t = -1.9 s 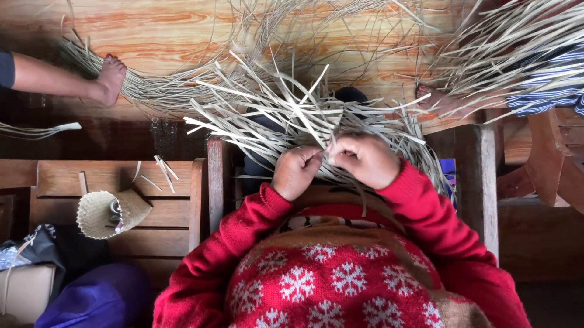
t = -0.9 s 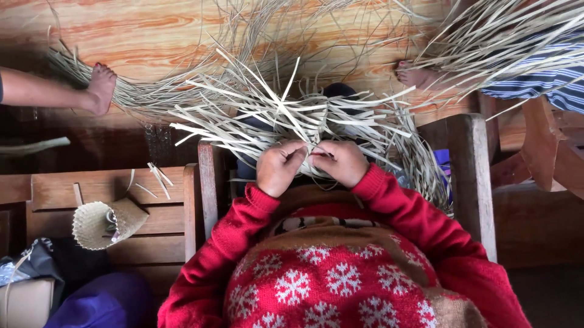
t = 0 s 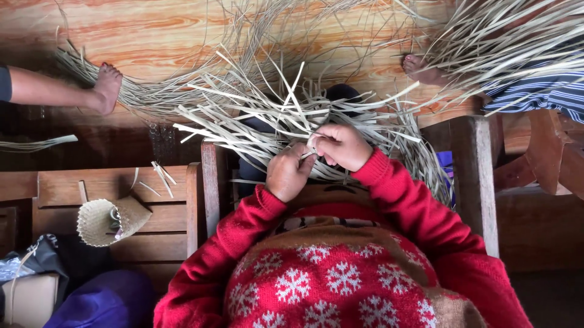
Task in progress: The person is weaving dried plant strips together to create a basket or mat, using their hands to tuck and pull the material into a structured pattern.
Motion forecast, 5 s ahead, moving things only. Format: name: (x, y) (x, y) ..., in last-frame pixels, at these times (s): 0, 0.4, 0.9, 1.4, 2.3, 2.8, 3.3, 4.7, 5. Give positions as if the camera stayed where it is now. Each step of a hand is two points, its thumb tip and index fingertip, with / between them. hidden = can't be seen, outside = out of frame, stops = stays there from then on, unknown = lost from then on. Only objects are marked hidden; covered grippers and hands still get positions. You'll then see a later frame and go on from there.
left hand: (315, 158)/(309, 156) (310, 155)/(310, 158) (308, 159)/(304, 159) (307, 151)/(310, 149) (311, 155)/(306, 156) (309, 149)/(304, 151) (302, 143)/(301, 139) (284, 133)/(279, 121) (297, 155)/(289, 142)
right hand: (315, 144)/(315, 153) (317, 137)/(314, 126) (305, 150)/(298, 144) (318, 172)/(330, 170) (309, 149)/(307, 150) (411, 121)/(371, 123) (311, 137)/(306, 134) (262, 223)/(260, 224) (254, 220)/(254, 216)

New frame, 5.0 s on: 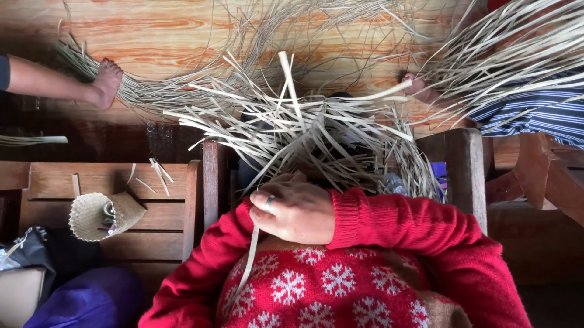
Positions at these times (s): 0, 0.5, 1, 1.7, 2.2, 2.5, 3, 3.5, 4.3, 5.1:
left hand: (298, 155)/(291, 142) (301, 136)/(292, 136) (302, 144)/(303, 146) (307, 152)/(306, 161) (312, 163)/(311, 169) (316, 163)/(318, 164) (307, 160)/(313, 157) (305, 156)/(314, 153) (311, 166)/(314, 164) (308, 158)/(314, 157)
right hand: (255, 215)/(255, 211) (286, 206)/(283, 203) (328, 188)/(326, 186) (319, 148)/(318, 142) (313, 149)/(309, 151) (327, 173)/(324, 176) (342, 159)/(337, 158) (322, 162)/(319, 154) (306, 152)/(311, 151) (315, 161)/(321, 163)

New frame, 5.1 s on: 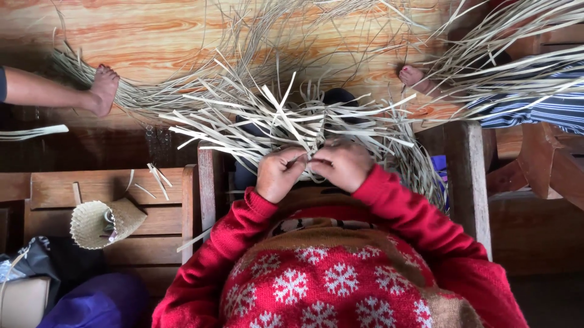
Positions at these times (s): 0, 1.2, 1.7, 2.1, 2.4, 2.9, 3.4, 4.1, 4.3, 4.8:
left hand: (305, 158)/(311, 157) (299, 156)/(304, 149) (301, 152)/(305, 147) (298, 150)/(300, 150) (303, 153)/(304, 153) (308, 159)/(302, 154) (304, 148)/(305, 149) (300, 141)/(301, 144) (299, 141)/(298, 144) (305, 142)/(306, 140)
right hand: (312, 160)/(318, 162) (309, 168)/(319, 167) (312, 158)/(316, 154) (308, 164)/(311, 158) (311, 170)/(315, 165) (306, 150)/(305, 146) (380, 112)/(363, 129) (309, 142)/(307, 135) (312, 142)/(310, 136) (312, 137)/(309, 131)

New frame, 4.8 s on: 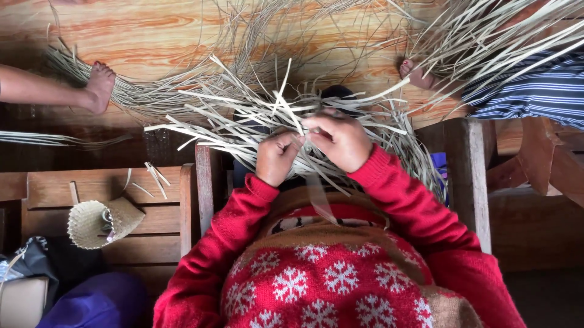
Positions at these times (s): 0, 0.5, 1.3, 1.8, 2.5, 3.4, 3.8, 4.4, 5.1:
left hand: (304, 141)/(305, 139) (312, 160)/(304, 154) (308, 148)/(304, 150) (291, 140)/(297, 147) (304, 158)/(295, 159) (297, 143)/(299, 153) (297, 147)/(296, 161) (294, 142)/(292, 139) (300, 136)/(294, 134)
right hand: (311, 135)/(307, 130) (283, 125)/(285, 126) (304, 132)/(302, 134) (309, 144)/(296, 136) (278, 125)/(283, 126) (299, 146)/(301, 147) (300, 147)/(305, 151) (305, 145)/(302, 149) (313, 148)/(305, 152)

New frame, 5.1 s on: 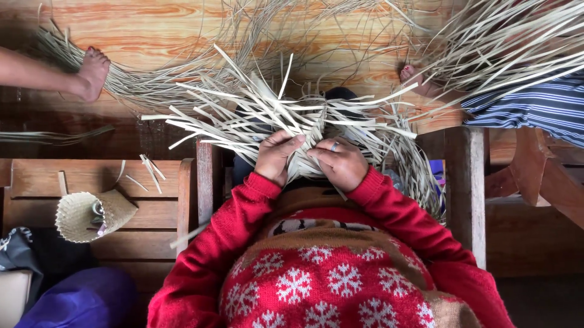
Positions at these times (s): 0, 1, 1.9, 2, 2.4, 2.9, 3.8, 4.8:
left hand: (304, 136)/(299, 135) (306, 136)/(298, 135) (301, 131)/(295, 143) (301, 131)/(295, 142) (315, 139)/(308, 135) (313, 138)/(308, 139) (304, 137)/(301, 123) (313, 129)/(305, 122)
right hand: (319, 150)/(310, 154) (319, 155)/(311, 156) (385, 164)/(382, 161) (386, 169)/(383, 167) (366, 158)/(361, 156) (321, 131)/(309, 133) (307, 140)/(311, 141) (251, 231)/(251, 232)

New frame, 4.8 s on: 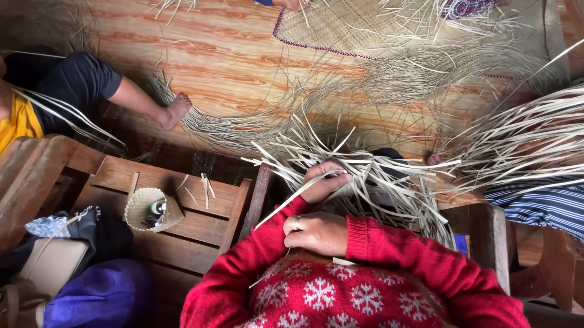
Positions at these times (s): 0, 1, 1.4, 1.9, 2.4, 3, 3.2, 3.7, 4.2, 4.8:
partly woven straw basket with loose strips: (354, 178) (362, 179) (355, 192) (356, 193) (355, 194) (349, 193) (355, 191) (360, 188) (373, 185) (382, 199)
left hand: (353, 175)/(347, 170) (354, 188)/(352, 175) (332, 193)/(329, 164) (325, 242)/(311, 246) (295, 296)/(325, 226) (315, 272)/(335, 275) (330, 204)/(334, 194) (376, 220)/(376, 206) (365, 204)/(383, 195) (371, 213)/(387, 206)
right hand: (289, 243)/(289, 245) (285, 249)/(279, 250) (369, 191)/(370, 181) (424, 182)/(460, 158) (393, 193)/(395, 175) (379, 193)/(377, 183) (373, 201)/(370, 194) (373, 184)/(376, 146) (405, 143)/(412, 112) (443, 191)/(447, 191)

